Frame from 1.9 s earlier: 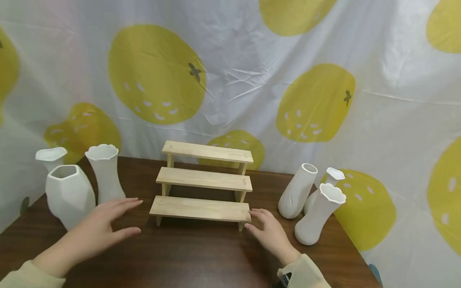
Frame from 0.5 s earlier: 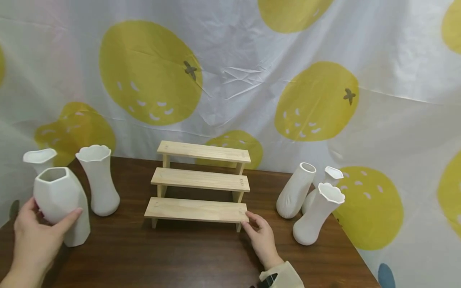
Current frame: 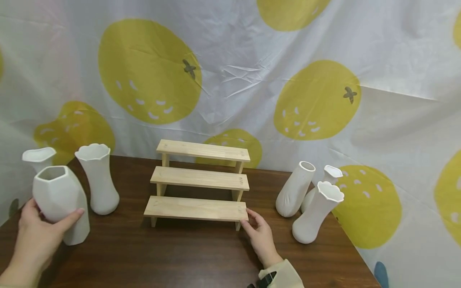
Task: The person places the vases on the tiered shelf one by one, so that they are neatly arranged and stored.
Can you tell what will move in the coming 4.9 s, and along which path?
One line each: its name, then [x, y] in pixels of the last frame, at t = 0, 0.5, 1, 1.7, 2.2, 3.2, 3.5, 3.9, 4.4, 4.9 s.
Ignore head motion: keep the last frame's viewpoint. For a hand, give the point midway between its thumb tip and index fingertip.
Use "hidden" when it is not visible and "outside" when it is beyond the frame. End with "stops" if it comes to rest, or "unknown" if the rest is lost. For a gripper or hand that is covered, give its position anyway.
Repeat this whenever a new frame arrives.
white faceted vase with pentagonal mouth: [62, 203] [62, 203] [61, 204] [61, 206] [86, 203] [144, 188] [154, 186] [164, 183] [172, 180] [177, 177]
left hand: [78, 199] [77, 200] [76, 200] [73, 202] [101, 202] [151, 183] [160, 181] [169, 178] [176, 175] [183, 172]

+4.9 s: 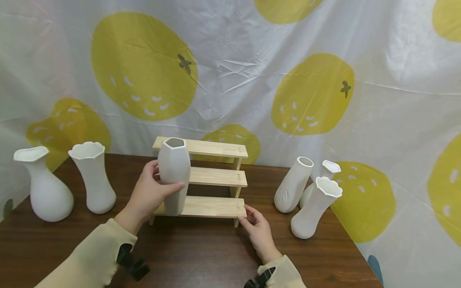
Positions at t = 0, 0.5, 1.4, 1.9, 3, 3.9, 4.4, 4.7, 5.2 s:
left hand: [180, 170] [183, 169] [187, 170] [186, 171] [160, 188] [158, 201] stops
right hand: [243, 206] [243, 207] [243, 207] [243, 207] [243, 207] [243, 207] [243, 206] [245, 206] [259, 200]

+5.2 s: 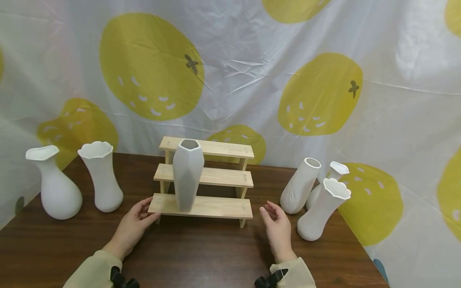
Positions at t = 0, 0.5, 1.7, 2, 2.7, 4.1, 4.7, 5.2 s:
white vase with scalloped rim: [322, 210] [322, 210] [324, 207] [324, 208] [324, 207] [287, 186] [261, 180] [244, 179]
right hand: [265, 201] [300, 197] [317, 203] [315, 204] [315, 206] [284, 185] [260, 179] [244, 179]

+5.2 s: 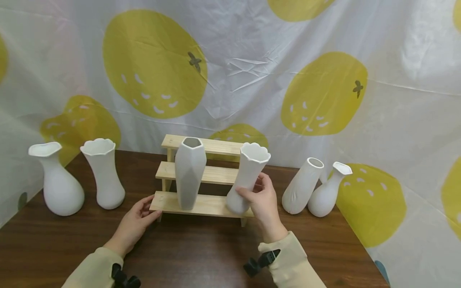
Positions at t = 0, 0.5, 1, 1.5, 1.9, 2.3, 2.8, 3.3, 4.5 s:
white vase with scalloped rim: [246, 178] [234, 177] [226, 176] [223, 177] stops
right hand: [246, 178] [235, 177] [227, 177] [225, 177] [223, 177] [223, 177] [223, 178] [234, 180] [296, 182]

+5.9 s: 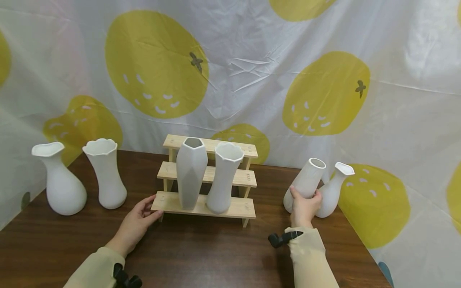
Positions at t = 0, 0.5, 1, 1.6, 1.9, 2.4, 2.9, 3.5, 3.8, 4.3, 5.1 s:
white tapered vase with round mouth: [305, 184] [305, 184] [305, 184] [305, 183] [304, 181] [302, 178] [296, 170] [287, 159] [276, 153] [258, 148] [243, 145]
right hand: [300, 184] [299, 183] [299, 183] [298, 183] [298, 181] [296, 176] [291, 171] [283, 161] [272, 155] [256, 152] [243, 150]

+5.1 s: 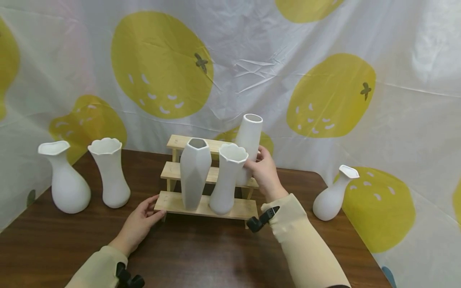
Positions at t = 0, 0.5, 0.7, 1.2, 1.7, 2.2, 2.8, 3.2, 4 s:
right hand: [247, 151] [245, 151] [245, 151] [245, 151] [246, 152] [252, 157] [261, 179] [257, 195] [253, 205]

